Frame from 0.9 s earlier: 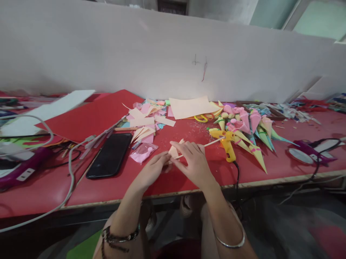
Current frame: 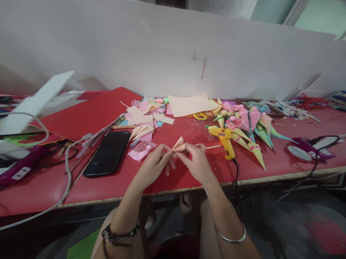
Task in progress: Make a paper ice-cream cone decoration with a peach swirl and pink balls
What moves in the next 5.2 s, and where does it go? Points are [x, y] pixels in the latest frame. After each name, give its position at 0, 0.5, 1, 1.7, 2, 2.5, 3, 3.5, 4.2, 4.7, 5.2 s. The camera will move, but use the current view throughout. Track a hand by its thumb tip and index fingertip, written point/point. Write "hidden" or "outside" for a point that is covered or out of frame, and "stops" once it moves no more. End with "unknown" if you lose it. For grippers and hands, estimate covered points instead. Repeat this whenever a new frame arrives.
thin wooden stick: [193, 150] [193, 151] [192, 153] [191, 155] [190, 155] [194, 156] [194, 160] [194, 159] [193, 160] stops
peach paper triangle: [179, 149] [177, 149] [176, 150] [177, 152] [178, 151] [177, 152] [176, 155] [174, 154] stops
left hand: [173, 152]/[172, 158] [169, 149]/[169, 159] [168, 149]/[169, 162] [172, 157]/[169, 165] [171, 153]/[167, 165] [168, 147]/[168, 163] [168, 148]/[167, 164] [164, 147]/[162, 163] [161, 146]/[160, 163] [164, 148]/[161, 163] [162, 149]/[158, 166]
right hand: [177, 152]/[175, 154] [175, 154]/[177, 155] [176, 153]/[173, 154] [176, 156]/[171, 155] [176, 155]/[170, 155] [176, 154]/[170, 153] [174, 157]/[167, 154] [174, 156]/[165, 154] [171, 156]/[164, 150] [171, 156]/[163, 152] [171, 158]/[162, 156]

